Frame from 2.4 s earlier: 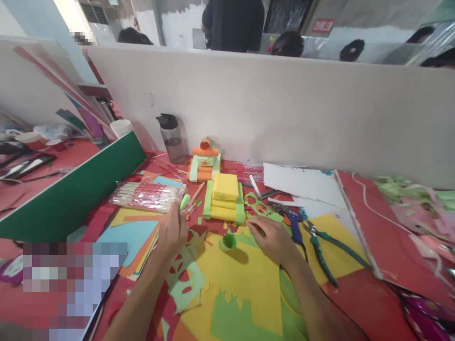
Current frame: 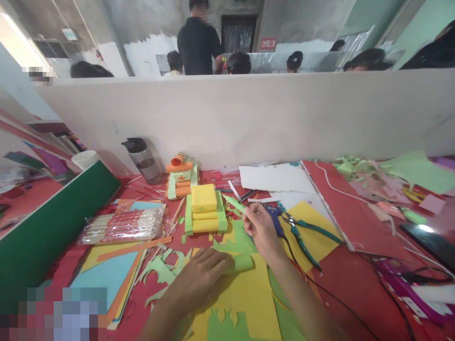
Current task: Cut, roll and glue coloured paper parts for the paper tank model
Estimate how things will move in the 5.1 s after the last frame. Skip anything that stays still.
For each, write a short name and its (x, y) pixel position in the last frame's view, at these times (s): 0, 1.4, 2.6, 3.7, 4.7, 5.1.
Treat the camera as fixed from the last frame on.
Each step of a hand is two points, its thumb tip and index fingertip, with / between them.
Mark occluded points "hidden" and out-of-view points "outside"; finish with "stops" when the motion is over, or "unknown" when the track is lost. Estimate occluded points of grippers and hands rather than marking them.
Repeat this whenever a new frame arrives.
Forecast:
light green pen: (235, 204) (237, 221) (239, 226) (236, 227) (221, 236) (222, 238)
green paper tube: (239, 263) (189, 236) (196, 257) (237, 289) (204, 250) (206, 248)
left hand: (225, 279)/(235, 265) (202, 251)/(203, 239) (207, 265)/(207, 254) (223, 290)/(236, 272) (210, 258)/(210, 243) (204, 257)/(207, 231)
right hand: (245, 208)/(252, 214) (243, 213)/(239, 216) (235, 218)/(240, 224) (227, 228)/(222, 229) (213, 255)/(217, 250) (218, 251)/(219, 252)

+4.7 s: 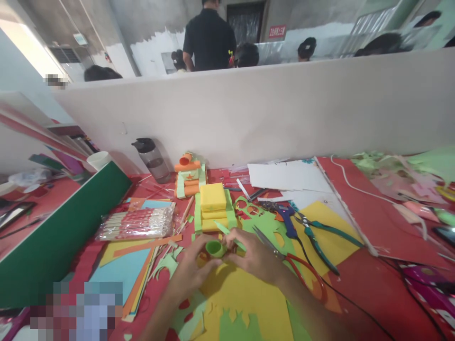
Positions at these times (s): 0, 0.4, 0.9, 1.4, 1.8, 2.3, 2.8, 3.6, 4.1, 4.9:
light green pen: (231, 237) (232, 239) (248, 224) (243, 243) (237, 253) (234, 246) (238, 243) (243, 242) (246, 249) (244, 252)
green paper tube: (215, 250) (216, 249) (220, 247) (223, 255) (226, 259) (226, 257) (220, 252) (222, 251) (219, 251) (218, 250)
left hand: (221, 258)/(220, 244) (215, 258)/(217, 231) (209, 256)/(223, 239) (212, 263)/(224, 248) (210, 264)/(224, 257) (211, 266)/(226, 258) (209, 268)/(224, 257) (210, 261)/(223, 255) (209, 267)/(227, 255) (208, 266)/(226, 255)
right hand: (224, 256)/(228, 251) (228, 252)/(230, 253) (240, 238)/(241, 235) (240, 244)/(233, 240) (230, 255)/(221, 249) (229, 255)/(222, 245) (232, 247)/(226, 244) (239, 243)/(232, 241) (236, 250)/(238, 254) (237, 254)/(236, 256)

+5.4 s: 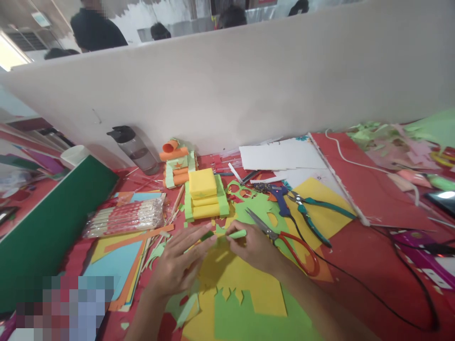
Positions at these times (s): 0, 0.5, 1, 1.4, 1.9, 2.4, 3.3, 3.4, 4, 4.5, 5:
light green pen: (236, 235) (236, 238) (234, 249) (231, 257) (229, 265) (232, 265) (232, 236) stops
green paper tube: (207, 236) (207, 237) (206, 236) (205, 237) (205, 236) (205, 236) (199, 292) (204, 281) (194, 289) stops
left hand: (198, 252)/(216, 240) (199, 252)/(217, 240) (199, 253)/(216, 239) (198, 253)/(216, 240) (199, 254)/(217, 239) (198, 253)/(216, 239) (202, 263)/(204, 256) (203, 262)/(206, 257) (188, 254)/(205, 245) (187, 255)/(205, 251) (186, 256)/(205, 250)
right hand: (230, 240)/(229, 241) (227, 243)/(228, 244) (227, 251)/(222, 251) (223, 257)/(219, 255) (221, 262)/(217, 261) (224, 261)/(223, 265) (225, 238)/(222, 239) (225, 238)/(223, 241) (225, 238)/(222, 240) stops

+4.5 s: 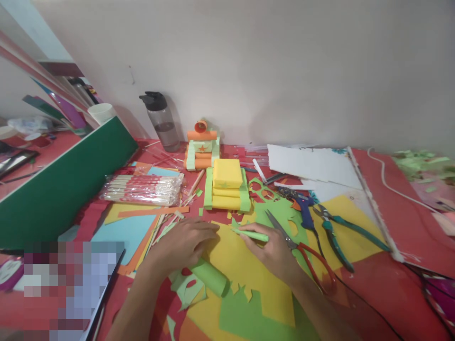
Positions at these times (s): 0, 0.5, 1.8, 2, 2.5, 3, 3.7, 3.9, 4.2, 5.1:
light green pen: (252, 235) (252, 235) (248, 238) (247, 239) (247, 239) (245, 242) (258, 227) (253, 230) (254, 229) (267, 224)
green paper tube: (210, 277) (210, 277) (210, 277) (210, 277) (210, 277) (210, 277) (210, 277) (210, 277) (209, 279) (206, 226)
left hand: (201, 241)/(219, 241) (200, 241)/(218, 241) (199, 241)/(219, 241) (200, 241)/(219, 241) (199, 242)/(219, 241) (200, 241)/(219, 240) (200, 240)/(219, 240) (210, 258)/(220, 249) (199, 288)/(215, 269) (205, 228)/(211, 215)
right hand: (244, 234)/(238, 233) (243, 234)/(238, 232) (240, 237)/(233, 232) (239, 239)/(232, 233) (238, 239)/(231, 233) (237, 242)/(230, 238) (249, 228)/(245, 227) (247, 229)/(242, 228) (247, 229)/(240, 226) (259, 224)/(252, 220)

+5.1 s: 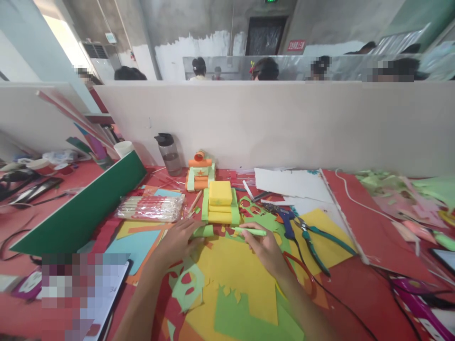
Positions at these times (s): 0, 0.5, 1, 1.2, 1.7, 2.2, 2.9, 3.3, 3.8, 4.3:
light green pen: (250, 231) (251, 231) (253, 229) (250, 230) (244, 233) (242, 232) (236, 234) (235, 235) stops
green paper tube: (202, 232) (193, 252) stops
left hand: (202, 238)/(207, 227) (176, 231)/(187, 226) (176, 228)/(189, 216) (177, 226)/(193, 213) (202, 230)/(210, 226) (202, 231)/(204, 232) (213, 237)/(213, 234) (214, 238)/(213, 236) (218, 241)/(214, 241) (215, 247)/(217, 238)
right hand: (243, 230)/(240, 229) (244, 231)/(241, 230) (247, 229)/(249, 231) (246, 230)/(248, 231) (244, 233)/(244, 232) (243, 235)/(242, 233) (239, 239)/(234, 231) (238, 240)/(233, 231) (238, 239)/(231, 233) (238, 239)/(232, 236)

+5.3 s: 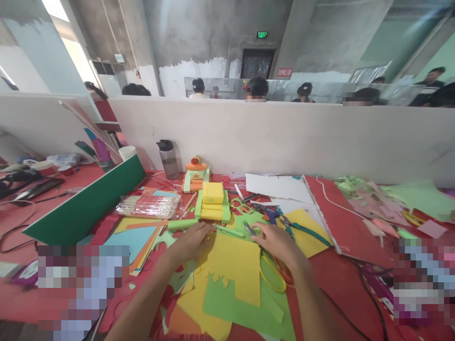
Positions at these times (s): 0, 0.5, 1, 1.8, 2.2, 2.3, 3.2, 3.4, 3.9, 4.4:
yellow paper sheet with jagged cut edge: (230, 261) (230, 261) (230, 262) (213, 145) (216, 155) (215, 157) (186, 155) (184, 158) stops
scissors with red and yellow handles: (257, 238) (261, 242) (267, 240) (260, 175) (245, 166) (245, 168) (229, 186) (220, 184) (215, 181) (217, 181)
left hand: (207, 240)/(216, 233) (211, 244)/(211, 238) (209, 244)/(220, 235) (206, 164)/(201, 159) (216, 170)/(219, 164) (215, 172)/(219, 171) (206, 161)/(214, 174) (206, 161)/(213, 175) (209, 163)/(211, 179) (210, 164)/(212, 179)
right hand: (255, 236)/(251, 231) (272, 258)/(264, 245) (275, 254)/(271, 247) (259, 176)/(249, 177) (228, 168)/(231, 165) (229, 169)/(230, 167) (224, 187)/(226, 196) (213, 187)/(215, 196) (209, 183)/(211, 194) (209, 183)/(211, 192)

